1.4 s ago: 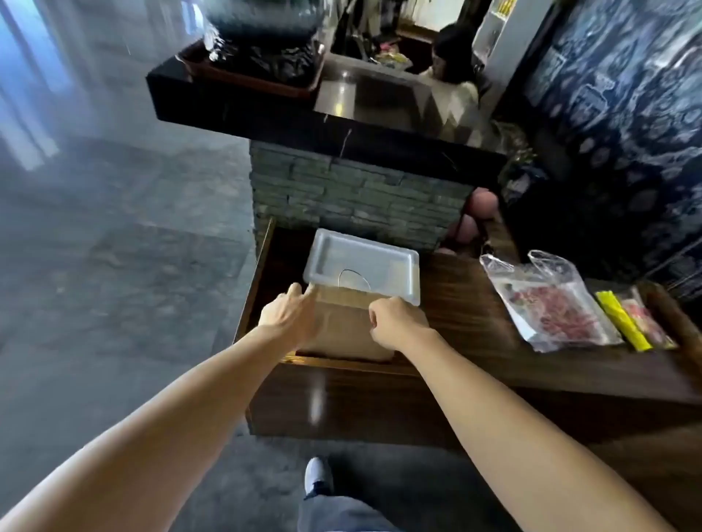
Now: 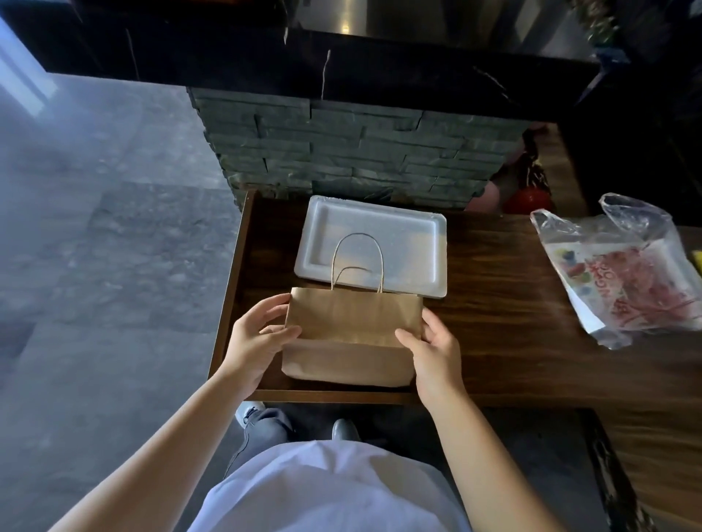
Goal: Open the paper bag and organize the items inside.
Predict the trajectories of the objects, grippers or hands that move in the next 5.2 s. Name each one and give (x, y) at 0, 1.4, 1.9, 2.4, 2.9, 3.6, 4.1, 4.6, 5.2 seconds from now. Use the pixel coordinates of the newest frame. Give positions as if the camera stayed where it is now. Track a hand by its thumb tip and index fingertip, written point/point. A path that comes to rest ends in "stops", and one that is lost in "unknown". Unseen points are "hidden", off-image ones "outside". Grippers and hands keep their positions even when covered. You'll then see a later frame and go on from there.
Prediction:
brown paper bag: (351, 336) (360, 347) (365, 340) (369, 334) (367, 335) (368, 342) (367, 334) (378, 336) (377, 339)
orange-red box: hidden hidden (365, 359) (365, 359) (365, 359) (390, 360) (381, 360) stops
dark red box: hidden hidden hidden hidden (366, 331) (372, 333) (377, 335) (385, 331) (375, 334)
left hand: (299, 330)/(293, 299) (321, 350)/(325, 346) unknown
right hand: (396, 335)/(412, 309) (355, 346)/(341, 327) unknown

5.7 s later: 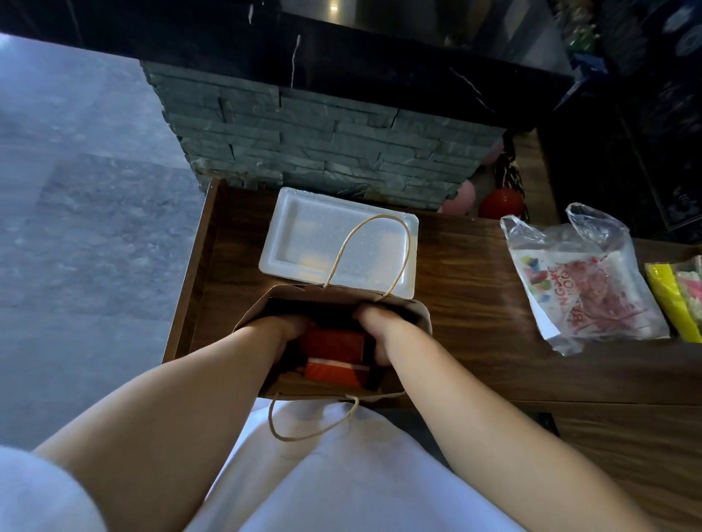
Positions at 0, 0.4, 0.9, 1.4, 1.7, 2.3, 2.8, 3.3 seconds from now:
brown paper bag: (337, 344) (337, 347) (339, 351) (349, 347) (354, 350) stops
left hand: (323, 320)/(318, 330) (311, 337)/(316, 339) (316, 325)/(317, 344) (322, 319)/(319, 324) (332, 314)/(330, 326) (330, 329)/(334, 344) (332, 321)/(327, 331) (340, 317)/(338, 335)
right hand: (349, 304)/(347, 315) (345, 313)/(343, 327) (326, 356)/(335, 351) (335, 358)/(345, 350) (360, 359)/(359, 358) (334, 367)/(343, 362) (358, 359)/(348, 356) (363, 327)/(356, 337)

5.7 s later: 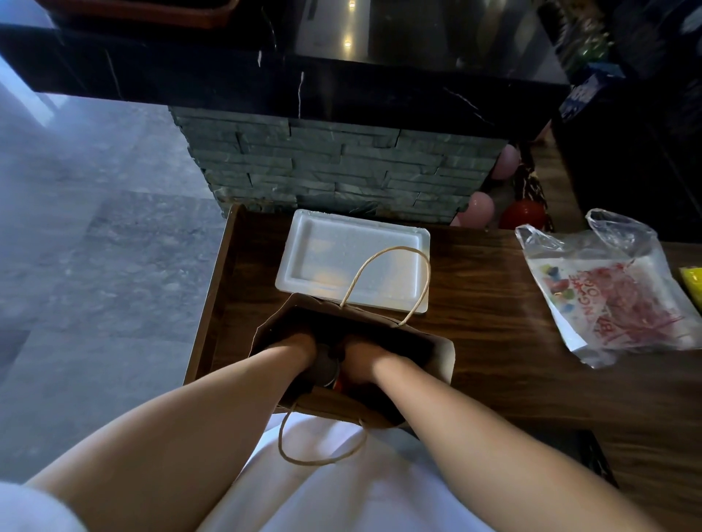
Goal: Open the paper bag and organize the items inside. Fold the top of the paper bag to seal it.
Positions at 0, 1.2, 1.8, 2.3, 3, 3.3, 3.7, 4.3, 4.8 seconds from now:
brown paper bag: (351, 362) (354, 335) (351, 344) (355, 341) (352, 347) (351, 352) (351, 353) (355, 367) (346, 361)
orange-red box: (339, 384) (367, 369) stops
left hand: (315, 335)/(306, 339) (216, 323)/(240, 304) (282, 376)/(298, 350) (289, 347)/(291, 338) (291, 320)/(304, 320) (300, 314)/(312, 334) (302, 292)/(311, 306) (414, 318)/(431, 306) (419, 326)/(434, 333)
right hand: (336, 375)/(334, 355) (473, 368)/(465, 330) (393, 380)/(397, 353) (406, 381)/(412, 347) (402, 341)/(403, 333) (398, 339)/(396, 327) (428, 318)/(408, 318) (411, 343)/(398, 341) (403, 349)/(398, 365)

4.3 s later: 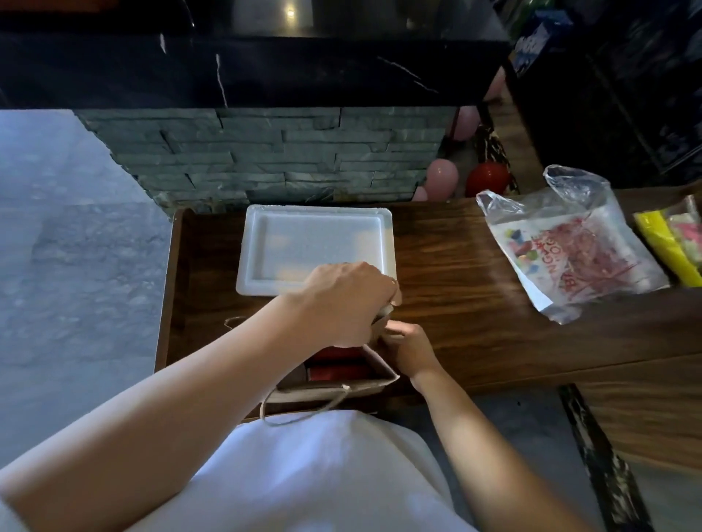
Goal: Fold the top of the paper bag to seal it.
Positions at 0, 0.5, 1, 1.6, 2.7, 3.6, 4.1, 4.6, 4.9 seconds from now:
brown paper bag: (324, 367) (314, 363) (304, 362) (305, 364) (305, 360) (295, 367) (295, 368) (286, 357) (286, 357)
left hand: (372, 313)/(389, 297) (380, 320)/(396, 324) (357, 306)/(380, 320) (386, 310)/(372, 308) (389, 305)/(380, 306) (382, 305)/(374, 305) (378, 309)/(372, 310) (298, 266)/(311, 262) (177, 356)/(196, 327)
right hand: (380, 332)/(368, 331) (375, 338)/(371, 355) (372, 338)/(372, 346) (364, 324)/(360, 322) (371, 325)/(367, 321) (361, 328)/(360, 341) (355, 334)/(357, 338) (380, 372)/(370, 352) (373, 387)/(365, 362)

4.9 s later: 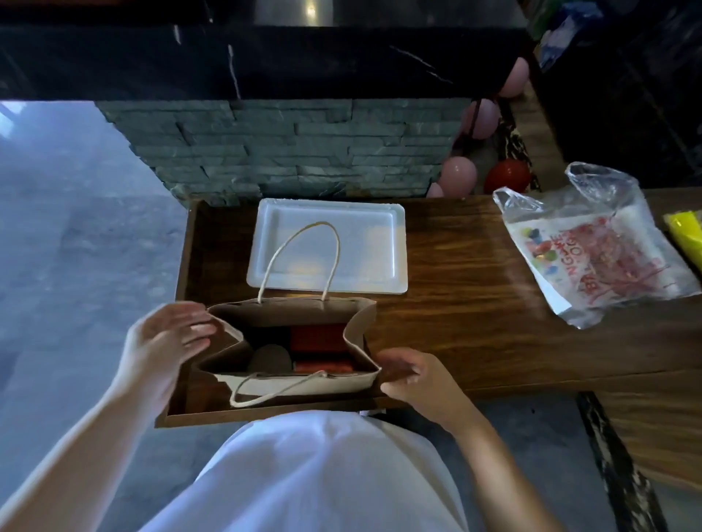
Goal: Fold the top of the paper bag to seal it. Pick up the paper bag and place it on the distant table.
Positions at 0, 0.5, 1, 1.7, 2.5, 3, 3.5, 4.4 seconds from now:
brown paper bag: (292, 349) (301, 348) (299, 351) (290, 359) (299, 356) (308, 350) (259, 369) hidden
left hand: (188, 341)/(207, 314) (239, 373)/(244, 360) (245, 361)/(227, 328) (294, 370)/(296, 364) (254, 375)/(263, 359) (269, 368)/(273, 363) (215, 385)/(218, 380) unknown
right hand: (380, 383)/(372, 357) (354, 370)/(350, 363) (352, 352)/(361, 338) (305, 365)/(299, 355) (343, 367)/(341, 352) (338, 349)/(337, 341) (300, 338)/(304, 331) unknown

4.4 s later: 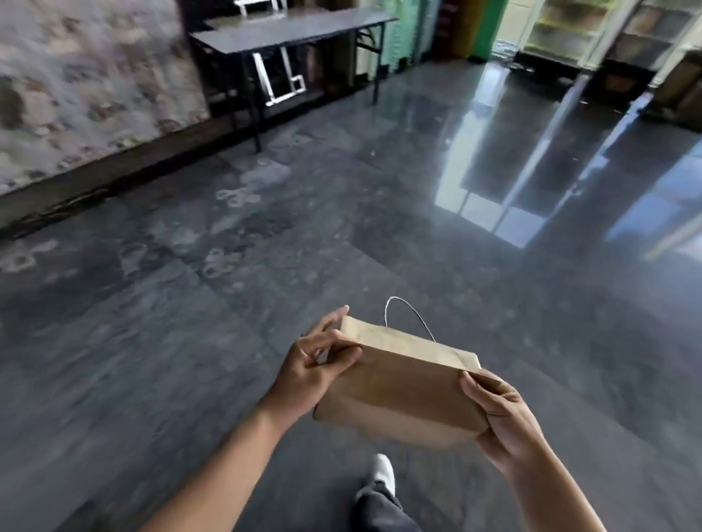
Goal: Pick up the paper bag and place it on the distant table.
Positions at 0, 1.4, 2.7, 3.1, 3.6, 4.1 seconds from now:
brown paper bag: (404, 384) (274, 38) outside (272, 17) stops
left hand: (359, 356)/(364, 356) (254, 37)/(258, 29) outside (264, 20)/(265, 17) (270, 14)/(268, 16) (264, 22)/(262, 19)
right hand: (459, 384)/(451, 379) (292, 31)/(292, 25) outside (281, 19)/(278, 11) (270, 13)/(270, 15) (284, 18)/(281, 15)

